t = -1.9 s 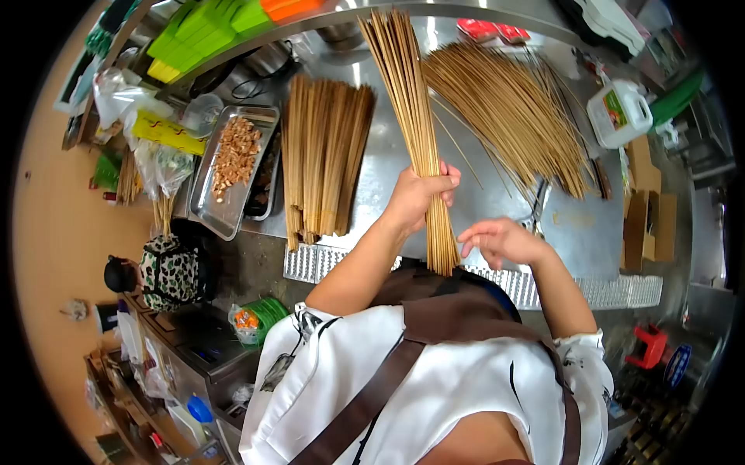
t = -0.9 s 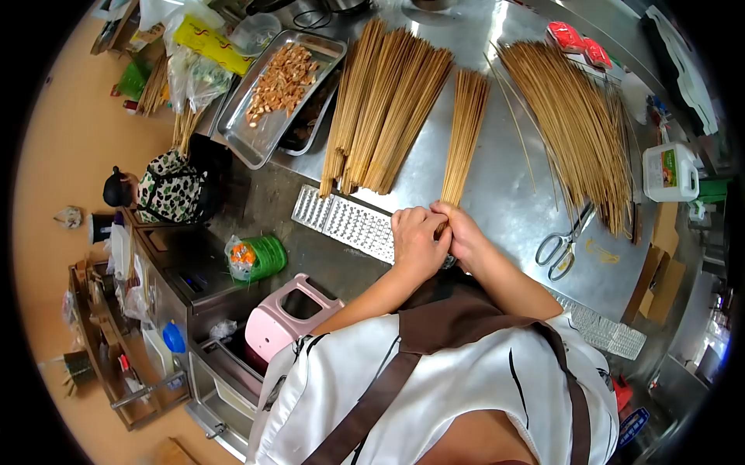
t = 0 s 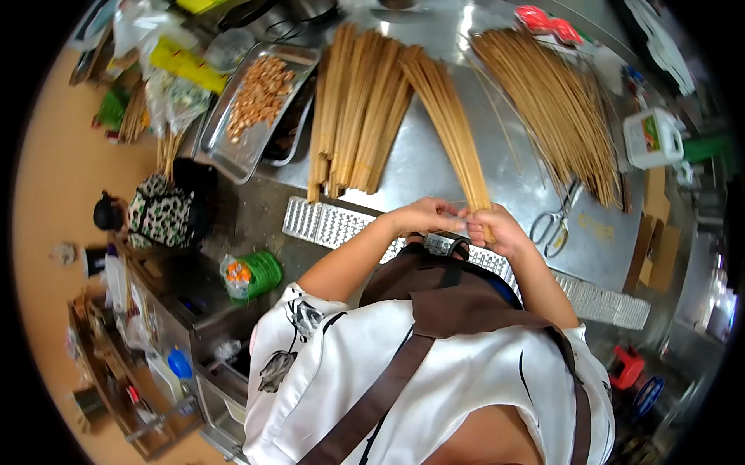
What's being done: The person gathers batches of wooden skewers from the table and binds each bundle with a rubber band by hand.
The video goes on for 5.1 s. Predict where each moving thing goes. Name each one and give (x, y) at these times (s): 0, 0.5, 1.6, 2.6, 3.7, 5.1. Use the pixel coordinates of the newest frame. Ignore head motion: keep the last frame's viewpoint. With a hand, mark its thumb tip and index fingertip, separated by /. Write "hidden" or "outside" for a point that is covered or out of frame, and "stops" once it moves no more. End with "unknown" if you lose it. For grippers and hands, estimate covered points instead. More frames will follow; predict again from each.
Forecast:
bundle of wooden skewers: (458, 142) (459, 116) (387, 85) (329, 43) (352, 122) (321, 64)
thin yellow rubber band: hidden hidden (483, 161) hidden (463, 140) (427, 131)
left hand: (456, 230)/(449, 216) (498, 173)/(498, 169) (495, 119)/(486, 117) (452, 111)/(438, 112) (411, 108)/(420, 114) (409, 137)/(402, 122)
right hand: (470, 215)/(469, 215) (499, 267)/(499, 260) (475, 181)/(497, 151) (456, 171)/(462, 149) (461, 161)/(475, 108) (428, 147)/(440, 128)

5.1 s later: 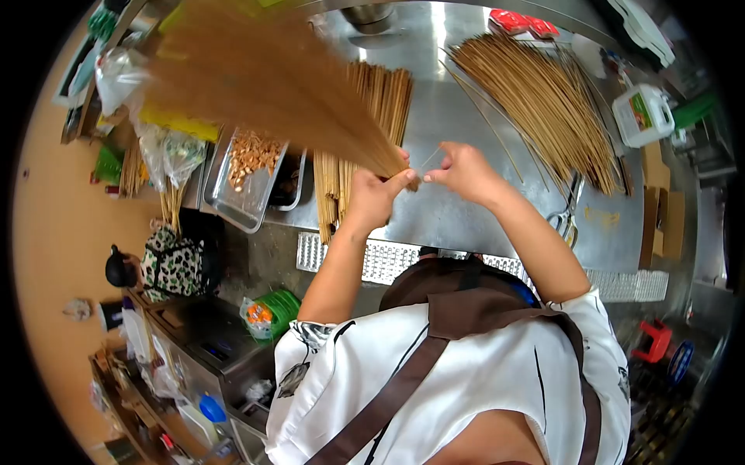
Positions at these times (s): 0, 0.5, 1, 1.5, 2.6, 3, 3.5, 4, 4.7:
bundle of wooden skewers: (314, 110) (348, 154) (315, 118) (334, 140) stops
bundle of wooden skewers: hidden hidden hidden hidden (494, 123) (482, 128) (464, 139) (493, 32) (457, 106)
left hand: (412, 173)/(404, 158) (411, 160)/(401, 139) (349, 162)/(319, 154) (475, 164)/(453, 156) (504, 123)/(490, 129) (490, 127)/(482, 131) (477, 139)/(477, 138) (507, 131)/(481, 94) (474, 170)/(466, 152)
right hand: (431, 177)/(440, 154) (448, 179)/(452, 150) (504, 171)/(539, 141) (504, 156)/(526, 134) (504, 147)/(509, 130) (526, 141)/(534, 121) (493, 137)/(490, 133) (477, 92)/(470, 48) (445, 160)/(448, 141)

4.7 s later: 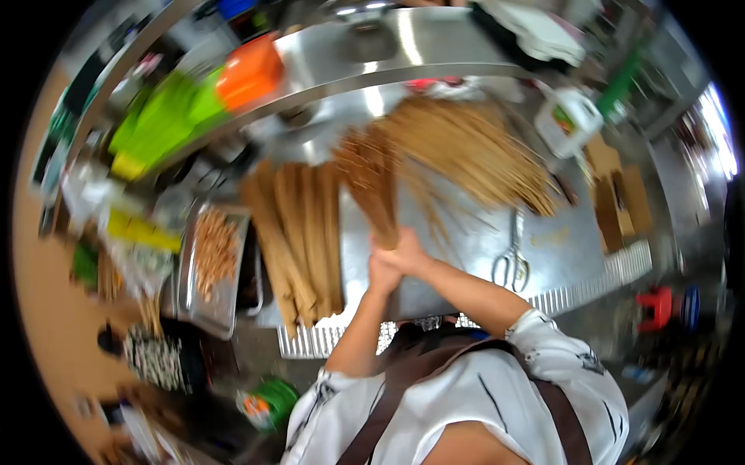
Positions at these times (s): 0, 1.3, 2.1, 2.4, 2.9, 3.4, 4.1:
bundle of wooden skewers: (375, 192) (445, 190) (382, 197) (375, 196) (367, 212) (343, 207) (383, 248)
left hand: (405, 246)/(394, 231) (476, 263)/(465, 247) (434, 274)/(424, 260) (426, 271)/(416, 260) (420, 278)/(410, 270) (406, 275)/(403, 267) (414, 285)/(410, 285)
right hand: (373, 248)/(373, 228) (509, 239)/(507, 237) (443, 265)/(447, 268) (433, 275)/(440, 275) (439, 273)/(443, 274) (430, 306)/(417, 285) (400, 316)/(399, 318)

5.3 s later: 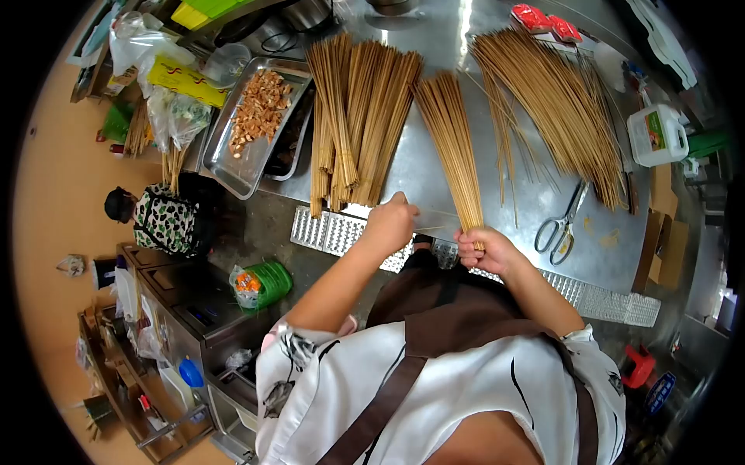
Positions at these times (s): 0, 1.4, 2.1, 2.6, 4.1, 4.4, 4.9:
bundle of wooden skewers: (458, 160) (468, 161) (480, 158) (468, 152) (433, 108) stops
thin yellow rubber band: (440, 221) (496, 212) (481, 213) (469, 214) hidden hidden hidden
left hand: (415, 226)/(415, 214) (477, 226)/(477, 221) (500, 211)/(499, 215) (472, 240)/(465, 230) (502, 162)/(482, 144) (529, 118)/(518, 120) (512, 121)/(503, 114)
right hand: (465, 236)/(460, 236) (519, 228)/(524, 219) (481, 225)/(482, 227) (460, 210)/(456, 214) (554, 136)/(577, 127) (523, 135)/(540, 128) (536, 141)/(549, 129)

